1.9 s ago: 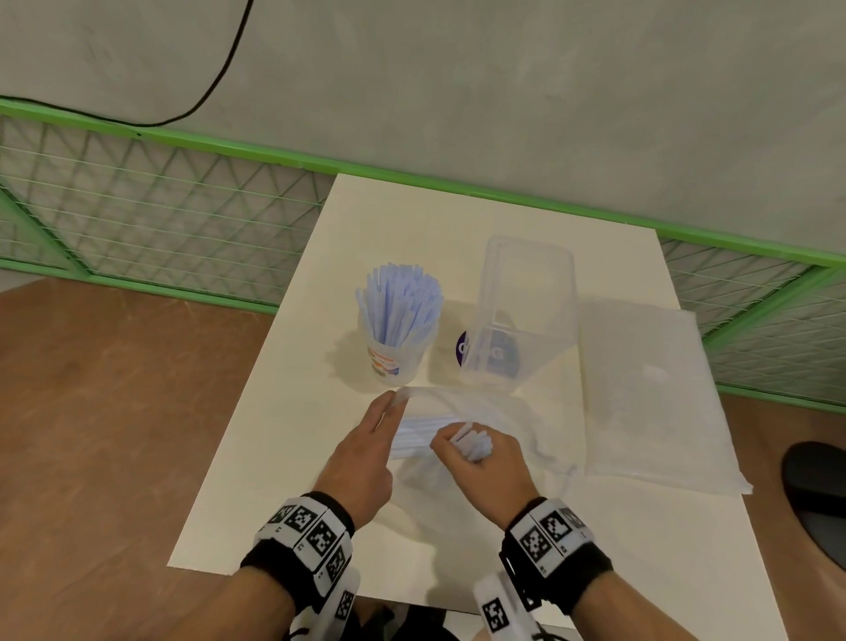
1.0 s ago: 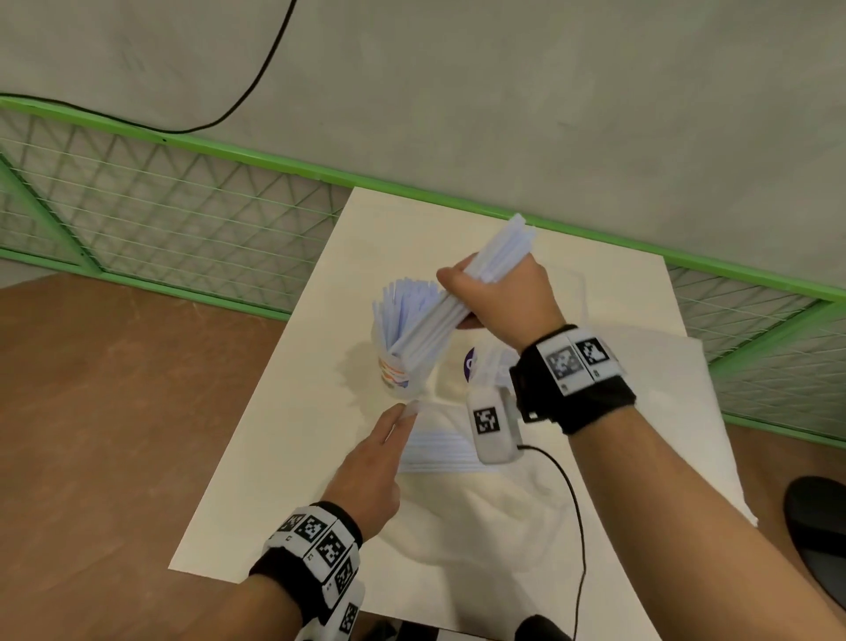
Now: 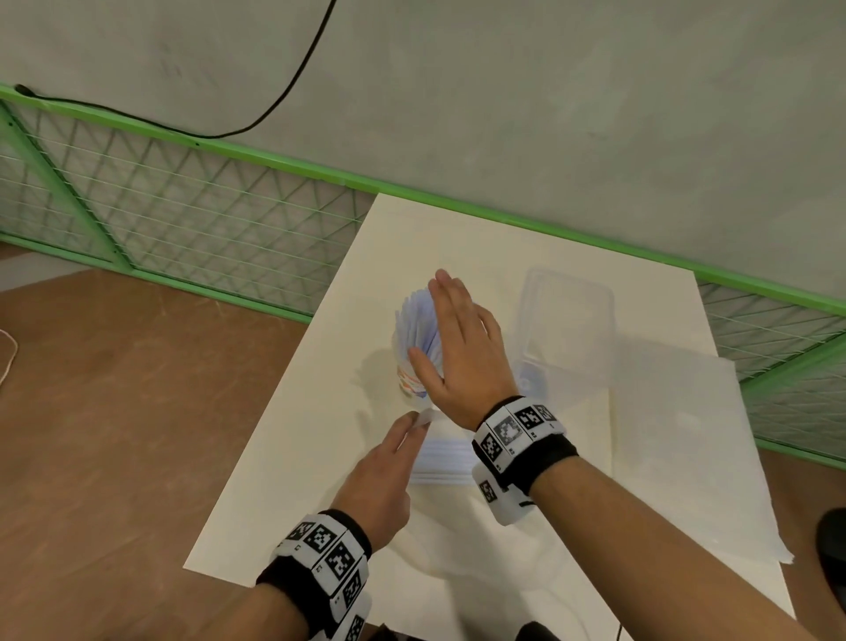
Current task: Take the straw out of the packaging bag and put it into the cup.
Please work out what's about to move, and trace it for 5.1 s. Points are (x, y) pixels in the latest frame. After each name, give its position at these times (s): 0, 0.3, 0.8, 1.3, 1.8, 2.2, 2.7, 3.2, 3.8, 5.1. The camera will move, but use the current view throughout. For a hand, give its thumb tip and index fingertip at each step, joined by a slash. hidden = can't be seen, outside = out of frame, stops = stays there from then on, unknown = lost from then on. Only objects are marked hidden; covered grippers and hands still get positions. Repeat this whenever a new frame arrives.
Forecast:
bunch of blue wrapped straws: hidden hidden hidden hidden hidden hidden hidden (480, 507) (482, 514) (502, 448)
left hand: (391, 482)/(427, 410) (390, 483)/(426, 415) (389, 489)/(429, 418) (411, 492)/(457, 414) (410, 491)/(455, 414) (404, 492)/(452, 413) (403, 492)/(449, 412) (404, 491)/(448, 411) (403, 497)/(447, 416) (397, 488)/(440, 411)
right hand: (416, 345)/(435, 285) (407, 343)/(421, 287) (408, 325)/(417, 288) (468, 510)/(447, 479) (467, 529)/(457, 496) (464, 521)/(453, 491) (462, 486)/(450, 465) (453, 495)/(452, 479) (454, 507)/(453, 493) (481, 443)/(484, 447)

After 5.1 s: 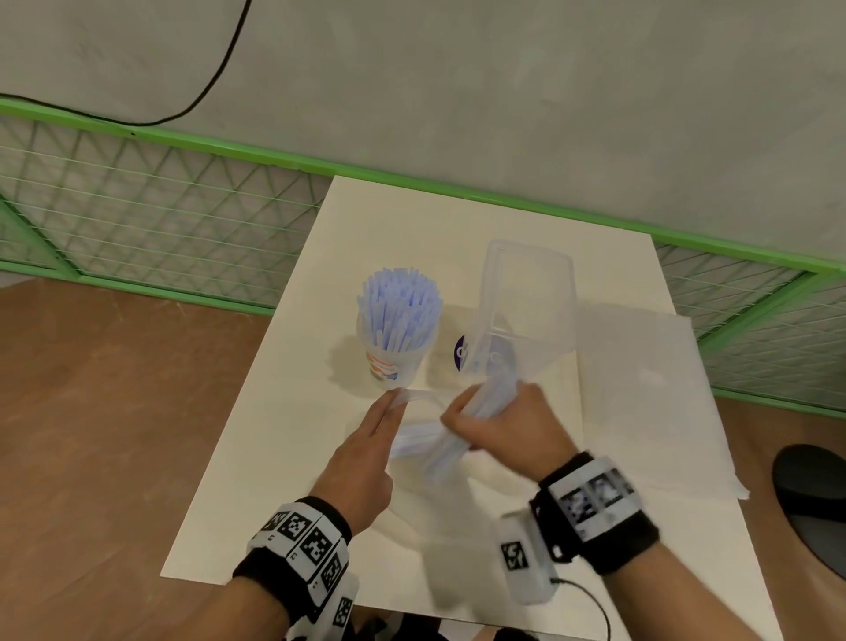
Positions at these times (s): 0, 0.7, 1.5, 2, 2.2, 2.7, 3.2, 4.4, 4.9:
bunch of blue wrapped straws: (472, 422) (410, 288) hidden hidden hidden hidden hidden hidden hidden
bunch of blue wrapped straws: (426, 437) (426, 437) (426, 437) (426, 437) (426, 437) (426, 437) hidden (591, 377) (513, 439)
left hand: (372, 472)/(410, 391) (373, 468)/(404, 388) (368, 470)/(402, 390) (361, 471)/(398, 388) (363, 471)/(398, 391) (362, 472)/(395, 390) (381, 477)/(421, 393) (370, 496)/(423, 450) (443, 493)/(440, 470)
right hand: (451, 419)/(454, 422) (381, 292)/(394, 285) (372, 335)/(370, 278) (399, 329)/(378, 299) (376, 341)/(362, 313) (398, 328)/(379, 309) (413, 453)/(400, 433) (563, 360)/(564, 368) (494, 433)/(507, 450)

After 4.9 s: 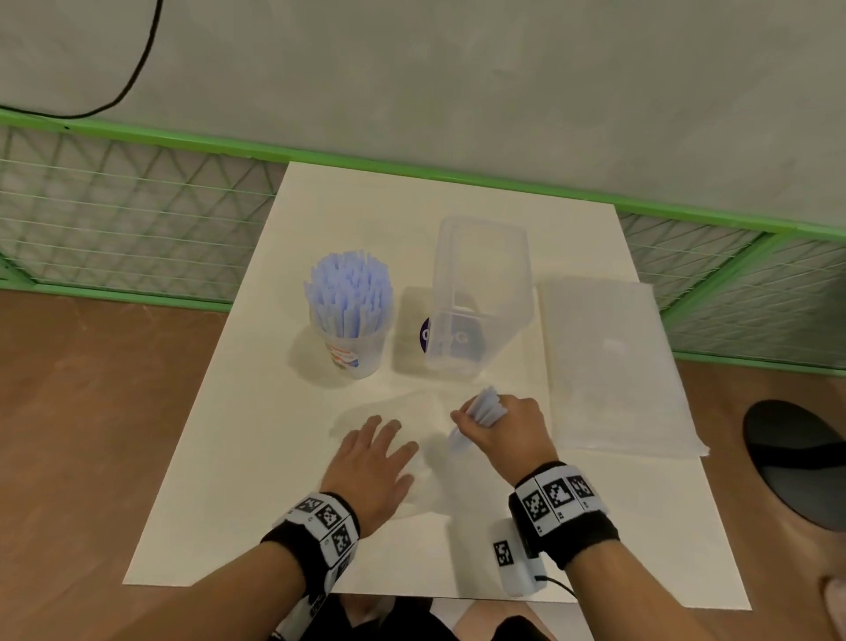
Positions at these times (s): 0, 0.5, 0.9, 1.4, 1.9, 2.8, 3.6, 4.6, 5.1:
bunch of blue wrapped straws: (476, 416) (506, 379) (414, 293) (364, 276) (346, 287) hidden hidden hidden hidden
left hand: (408, 476)/(407, 453) (408, 447)/(403, 409) (370, 323)/(378, 270) (336, 261)/(360, 251) (327, 287)/(325, 228) (334, 327)/(345, 301) (350, 320)/(349, 302) (351, 314)/(352, 322) (337, 335)/(347, 293)
right hand: (454, 412)/(469, 428) (488, 372)/(501, 391) (388, 279)/(399, 290) (334, 269)/(356, 281) (326, 303)/(342, 245) (370, 303)/(354, 284) (365, 292)/(357, 278) (366, 309)/(359, 303) (384, 349)/(361, 304)

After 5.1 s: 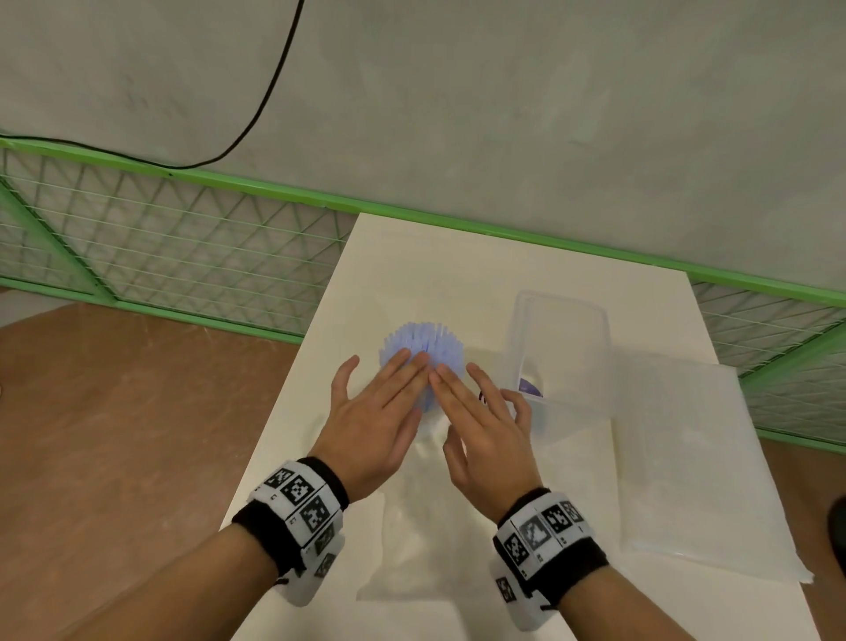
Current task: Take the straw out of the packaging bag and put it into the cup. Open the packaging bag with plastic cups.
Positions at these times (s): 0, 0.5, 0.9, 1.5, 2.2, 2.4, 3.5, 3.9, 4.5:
plastic bag of clear wrapped straws: (695, 457) (695, 457) (695, 457) (695, 457) (695, 457) (695, 457) hidden hidden (532, 499)

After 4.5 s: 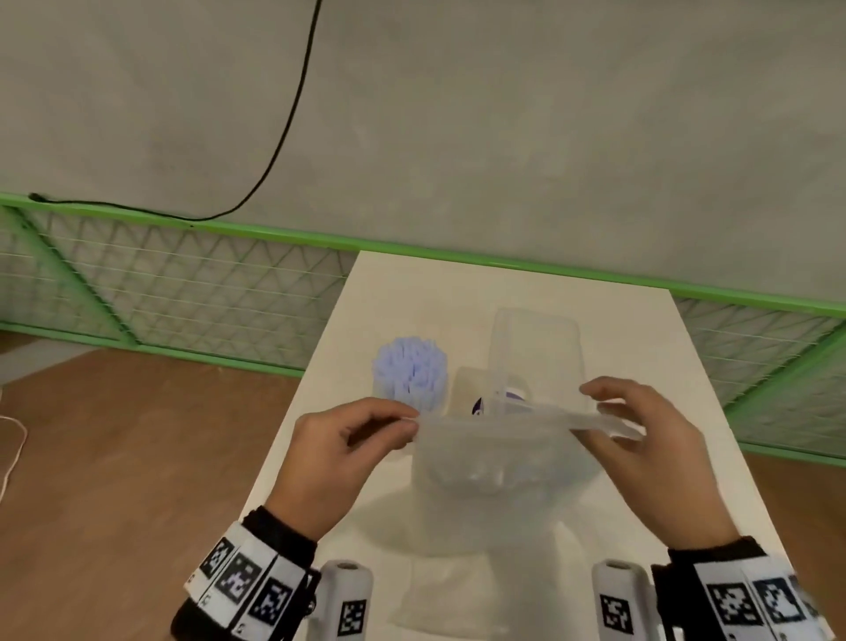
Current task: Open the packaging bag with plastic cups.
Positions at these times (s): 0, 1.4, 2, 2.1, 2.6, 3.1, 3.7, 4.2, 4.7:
plastic bag of clear wrapped straws: (496, 476) (540, 502) (566, 487) (558, 483) (549, 477) (540, 464) (535, 492) stops
left hand: (410, 432)/(416, 424) (680, 428)/(674, 428) (542, 403)/(544, 407) (499, 393)/(498, 398) (521, 425)/(516, 411) (473, 462)/(511, 384) (462, 444)/(498, 454) (457, 463)/(486, 452) (485, 526)/(483, 483)
right hand: (576, 429)/(583, 396) (675, 440)/(677, 439) (699, 420)/(701, 424) (701, 416)/(701, 419) (677, 410)/(671, 392) (603, 496)/(565, 434) (557, 453)/(548, 455) (644, 522)/(580, 460) (604, 505)/(617, 485)

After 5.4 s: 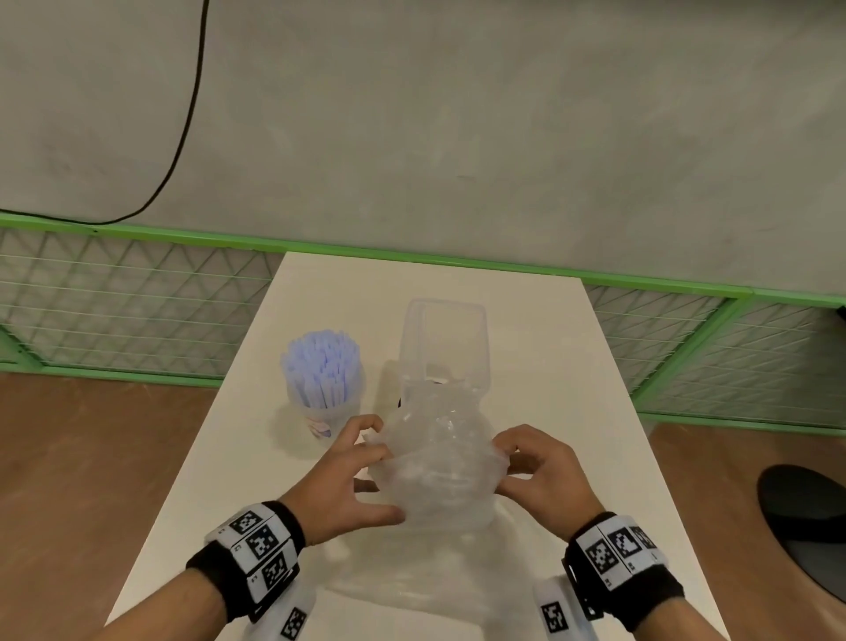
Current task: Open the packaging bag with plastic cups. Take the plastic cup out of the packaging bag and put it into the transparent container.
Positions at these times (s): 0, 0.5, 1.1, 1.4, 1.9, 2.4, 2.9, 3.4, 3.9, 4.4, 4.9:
plastic bag of clear wrapped straws: (439, 460) (439, 456) (437, 449) (438, 452) (437, 460) (435, 462) (434, 469) (452, 426) (440, 422) (417, 458) (406, 458)
left hand: (409, 512)/(402, 477) (406, 490)/(401, 484) (401, 478)/(405, 478) (377, 488)/(419, 496) (410, 510)/(392, 454) (408, 524)/(417, 444) (420, 574)/(414, 456) (446, 497)/(404, 405) (424, 485)/(409, 408) (412, 523)/(388, 452) (401, 513)/(381, 456)
right hand: (478, 485)/(491, 463) (484, 478)/(496, 470) (512, 485)/(477, 482) (500, 497)/(463, 506) (454, 526)/(482, 418) (452, 536)/(455, 434) (447, 548)/(449, 432) (442, 489)/(456, 443) (428, 511)/(448, 428) (394, 527)/(429, 470) (401, 529)/(441, 434)

